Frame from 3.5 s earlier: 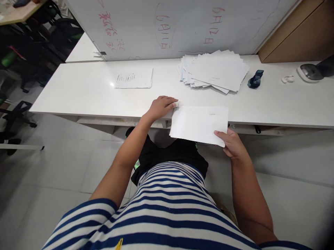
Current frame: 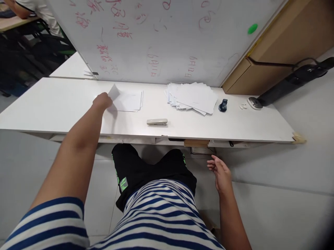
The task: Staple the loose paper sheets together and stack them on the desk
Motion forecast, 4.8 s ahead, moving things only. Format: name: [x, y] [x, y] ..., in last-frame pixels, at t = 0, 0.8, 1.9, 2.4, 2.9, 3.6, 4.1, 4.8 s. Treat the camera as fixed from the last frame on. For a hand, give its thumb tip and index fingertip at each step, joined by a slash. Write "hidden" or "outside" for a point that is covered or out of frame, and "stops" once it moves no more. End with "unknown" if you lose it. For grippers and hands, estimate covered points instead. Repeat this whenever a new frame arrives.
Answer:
set of white paper sheets: hidden [196, 96] [194, 103] [190, 132] [186, 139] [188, 145] [188, 146] [212, 123]
left hand: [114, 97]/[110, 96] [132, 119]/[125, 111] [133, 120]/[126, 113] [156, 139]/[161, 142] [171, 143]/[173, 144] [171, 147]/[168, 149] [171, 145]/[168, 150] [188, 132]/[188, 129]
right hand: [216, 157]/[212, 155] [196, 111]/[197, 103] [197, 109]/[196, 109] [199, 148]/[192, 143] [193, 156]/[188, 151] [204, 147]/[204, 147] [206, 148]/[207, 147] [214, 132]/[217, 126]

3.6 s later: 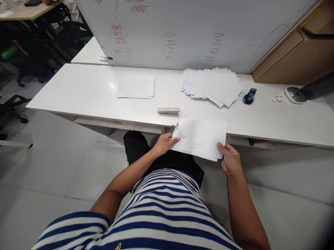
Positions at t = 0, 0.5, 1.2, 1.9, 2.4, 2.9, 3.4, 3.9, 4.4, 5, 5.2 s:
set of white paper sheets: [200, 138] [199, 139] [232, 116] [213, 122] [201, 136] [197, 130] [199, 133] [199, 131] [200, 132] [210, 137] [207, 138]
left hand: [181, 138]/[177, 141] [180, 136]/[177, 142] [201, 123]/[201, 121] [187, 127]/[186, 132] [176, 110]/[177, 108] [174, 115]/[180, 110] stops
right hand: [217, 142]/[217, 142] [219, 143]/[220, 143] [233, 126]/[237, 120] [219, 131]/[222, 125] [209, 142]/[210, 140] [206, 136]/[209, 134] [208, 137]/[209, 135] [208, 138]/[209, 136] [210, 137]/[211, 134] [220, 143]/[221, 142] [218, 142]/[218, 142]

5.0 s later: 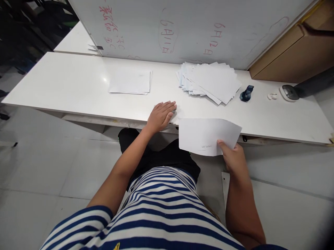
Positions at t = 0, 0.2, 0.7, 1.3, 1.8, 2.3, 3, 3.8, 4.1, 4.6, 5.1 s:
set of white paper sheets: [208, 136] [205, 137] [201, 135] [207, 131] [140, 71] [125, 82] [129, 82] stops
set of white paper sheets: hidden hidden hidden hidden hidden hidden [216, 81] [215, 82] [218, 82] [219, 82] [193, 113]
right hand: [218, 141]/[218, 140] [215, 140]/[215, 140] [216, 140]/[214, 137] [218, 135]/[220, 135] [158, 80]/[160, 74] [140, 82]/[144, 78] [211, 99]/[214, 88] [214, 99]/[211, 95] [213, 97]/[211, 95] [217, 95]/[215, 94] [200, 128]/[196, 122]

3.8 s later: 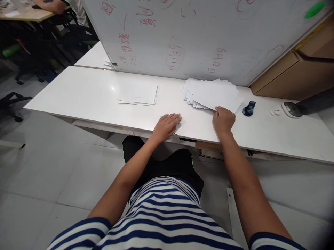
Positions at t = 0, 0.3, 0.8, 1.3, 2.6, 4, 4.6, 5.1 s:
beige stapler: hidden hidden hidden [164, 117] [155, 114] stops
set of white paper sheets: [218, 97] [220, 96] [221, 97] [197, 125] [196, 138] [181, 136] [191, 140] [192, 145]
left hand: [175, 125]/[181, 118] [176, 125]/[181, 118] [175, 125]/[181, 118] [163, 118]/[172, 115] [181, 132]/[180, 134] [155, 119]/[152, 116] [182, 146]/[180, 136] [172, 141]/[169, 133]
right hand: [217, 112]/[214, 108] [216, 111]/[214, 108] [220, 109]/[218, 108] [203, 140]/[200, 134] [213, 153]/[209, 150] [208, 155]/[204, 152] [210, 153]/[204, 150] [204, 154]/[201, 150]

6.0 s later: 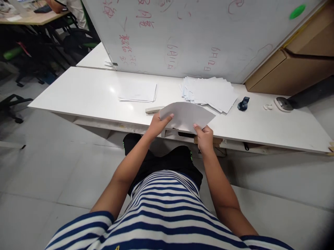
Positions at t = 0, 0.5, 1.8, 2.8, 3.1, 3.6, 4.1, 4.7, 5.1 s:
set of white paper sheets: [187, 115] [186, 115] [184, 133] stops
left hand: [173, 115]/[173, 114] [172, 118]/[171, 121] [161, 106]/[164, 109] [161, 105]/[164, 107] [161, 106]/[164, 108] [162, 106]/[164, 109] [162, 106]/[164, 109] [162, 108]/[164, 109] [161, 105]/[164, 109]
right hand: [196, 124]/[195, 123] [190, 126]/[188, 126] [194, 137]/[193, 137] stops

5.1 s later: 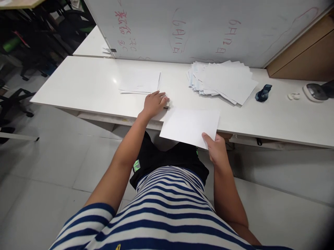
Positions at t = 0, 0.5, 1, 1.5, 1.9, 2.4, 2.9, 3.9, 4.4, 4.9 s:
set of white paper sheets: [190, 126] [202, 133] [200, 134] [198, 134] [199, 132] [199, 132] [197, 132] [137, 84] stops
left hand: [165, 97]/[169, 101] [165, 97]/[168, 101] [164, 97]/[168, 99] [164, 95]/[168, 101] [153, 94]/[157, 94] [156, 108]/[156, 102] stops
right hand: [203, 133]/[202, 131] [216, 141]/[214, 137] [213, 142]/[211, 139] [212, 141]/[211, 138] [213, 139]/[213, 135] [214, 140]/[213, 135] [212, 140]/[211, 136] [156, 85]/[160, 76] [221, 101]/[224, 85] [226, 98]/[224, 96]

